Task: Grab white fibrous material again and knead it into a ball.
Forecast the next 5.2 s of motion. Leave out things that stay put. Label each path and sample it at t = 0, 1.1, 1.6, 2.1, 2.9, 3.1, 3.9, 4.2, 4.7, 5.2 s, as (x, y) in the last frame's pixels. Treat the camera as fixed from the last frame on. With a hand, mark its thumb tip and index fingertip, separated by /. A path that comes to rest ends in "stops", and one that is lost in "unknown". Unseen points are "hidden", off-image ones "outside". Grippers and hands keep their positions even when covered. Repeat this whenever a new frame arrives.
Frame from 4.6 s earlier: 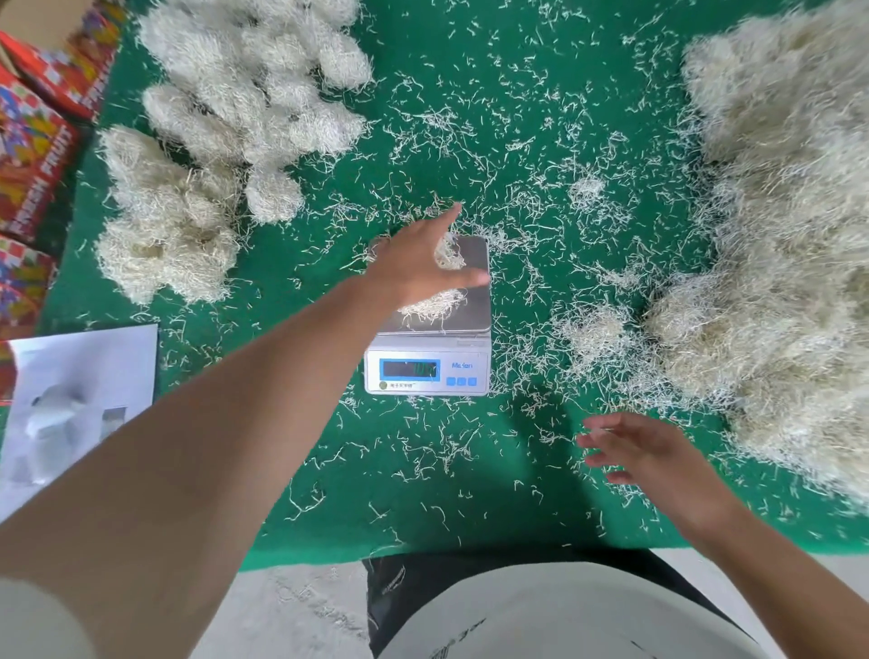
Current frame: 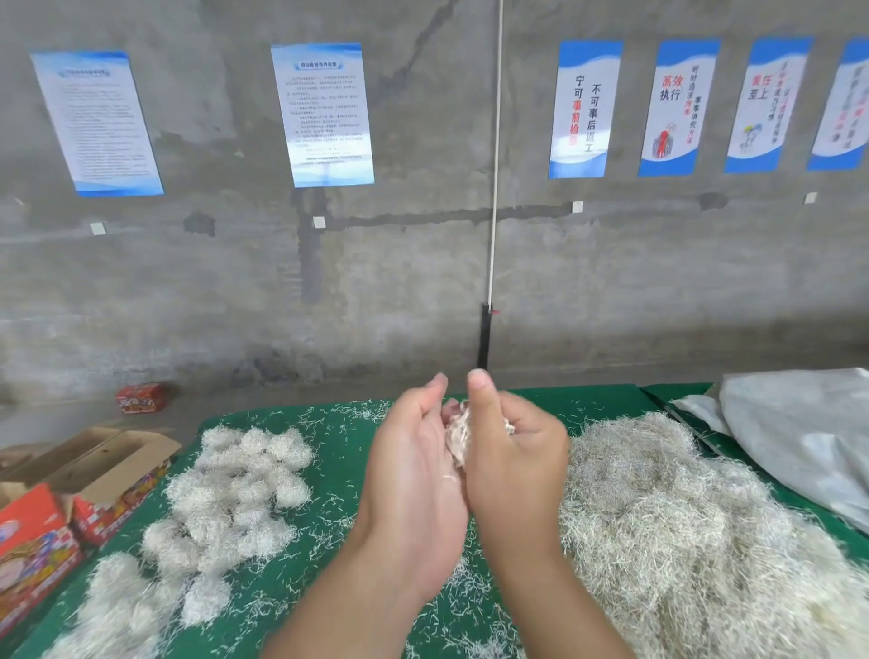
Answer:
white fiber ball: (462, 432) (364, 578) outside outside (321, 657) (323, 655) hidden hidden hidden hidden
right hand: (472, 379)/(457, 418) (340, 543)/(335, 522) (320, 608)/(303, 657) unknown

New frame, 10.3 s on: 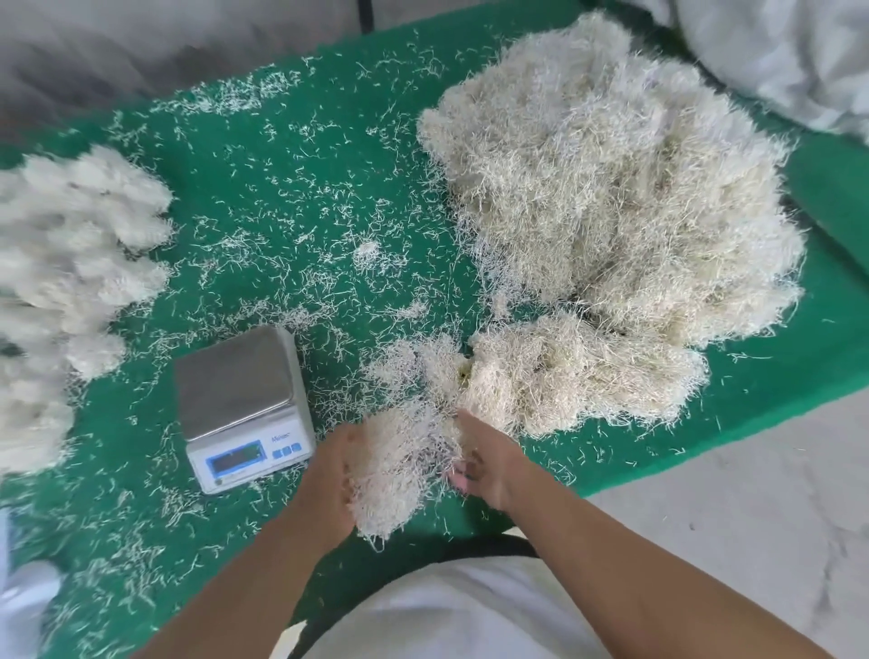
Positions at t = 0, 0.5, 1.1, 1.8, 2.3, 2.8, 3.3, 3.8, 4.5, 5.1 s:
white fiber ball: (394, 465) (297, 467) (226, 176) outside outside outside outside (304, 29) (374, 78) (462, 158)
loose handful of white fibers: (441, 374) (463, 353) (550, 139) outside outside (564, 13) (555, 59) (545, 72) hidden hidden
left hand: (376, 427)/(375, 431) (296, 453)/(281, 432) (129, 24)/(117, 7) unknown
right hand: (452, 413)/(452, 430) (472, 356)/(473, 366) (535, 195)/(585, 151) (624, 31)/outside outside (620, 49)/outside (603, 104)/(657, 52) (612, 106)/(648, 63) outside (444, 127)/(398, 146)

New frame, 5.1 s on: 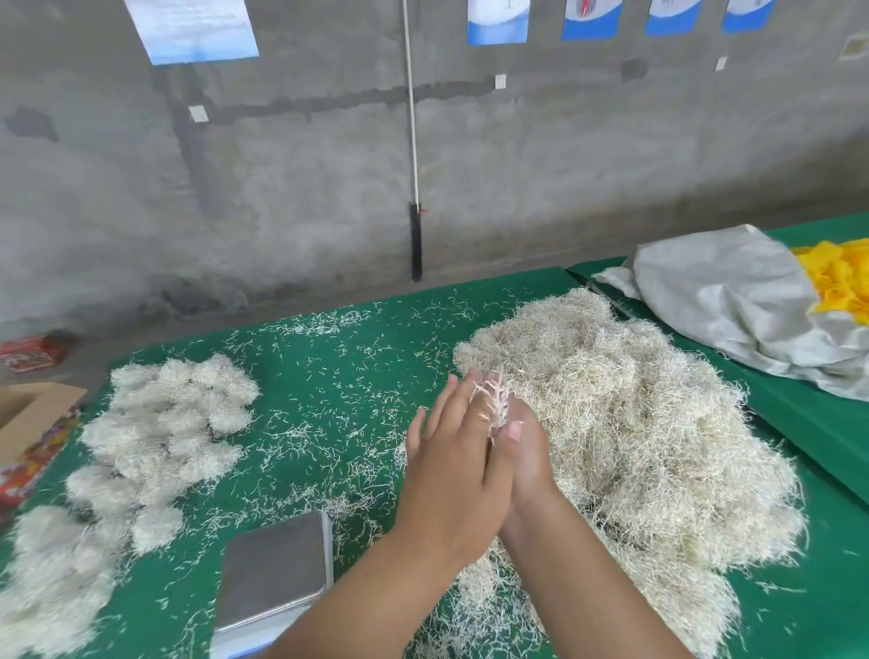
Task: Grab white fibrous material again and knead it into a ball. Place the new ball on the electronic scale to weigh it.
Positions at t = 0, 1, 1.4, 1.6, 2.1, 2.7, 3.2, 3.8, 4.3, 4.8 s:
white fiber ball: (492, 412) (362, 496) (238, 643) (217, 646) (261, 555) (268, 546) stops
small tuft of white fibers: hidden hidden (470, 566) (470, 566) (470, 566) (470, 566) (470, 566) (467, 558) (458, 571) (435, 644)
left hand: (505, 418)/(494, 379) (350, 432)/(345, 481) (223, 584)/(236, 589) (175, 640)/(187, 633) outside outside outside outside outside (432, 631)/(432, 616)
right hand: (482, 395)/(458, 407) (390, 480)/(377, 479) (217, 652)/(221, 599) (220, 642)/(230, 602) (257, 547)/(274, 523) (329, 594)/(337, 581) (363, 617)/(372, 601) (447, 615)/(449, 573) (444, 637)/(440, 601) outside/(451, 654)

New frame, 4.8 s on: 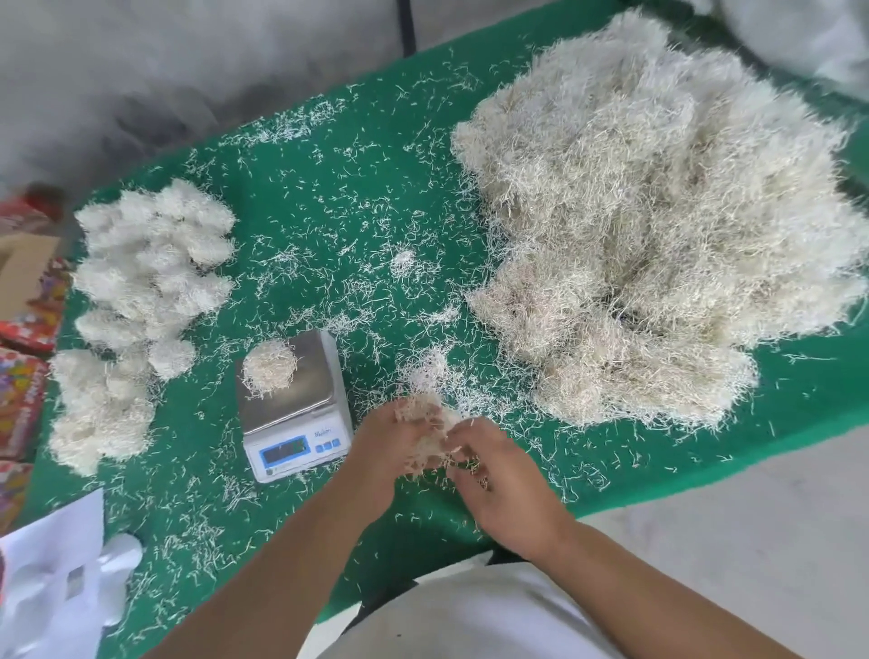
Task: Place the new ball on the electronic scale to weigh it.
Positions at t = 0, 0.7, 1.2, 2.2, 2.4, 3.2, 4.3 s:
small tuft of white fibers: (432, 435) (324, 420) (186, 374) (248, 369) stops
left hand: (428, 425)/(428, 412) (304, 417)/(291, 425) (173, 363)/(172, 357) (206, 370)/(224, 355) (227, 386)/(230, 369) (178, 437)/(182, 428) (420, 440)/(407, 396)
right hand: (453, 470)/(443, 445) (426, 407)/(419, 430) (462, 410)/(484, 386) (457, 458)/(466, 435) (450, 457)/(456, 433) (426, 446)/(433, 428) (508, 484)/(507, 469)

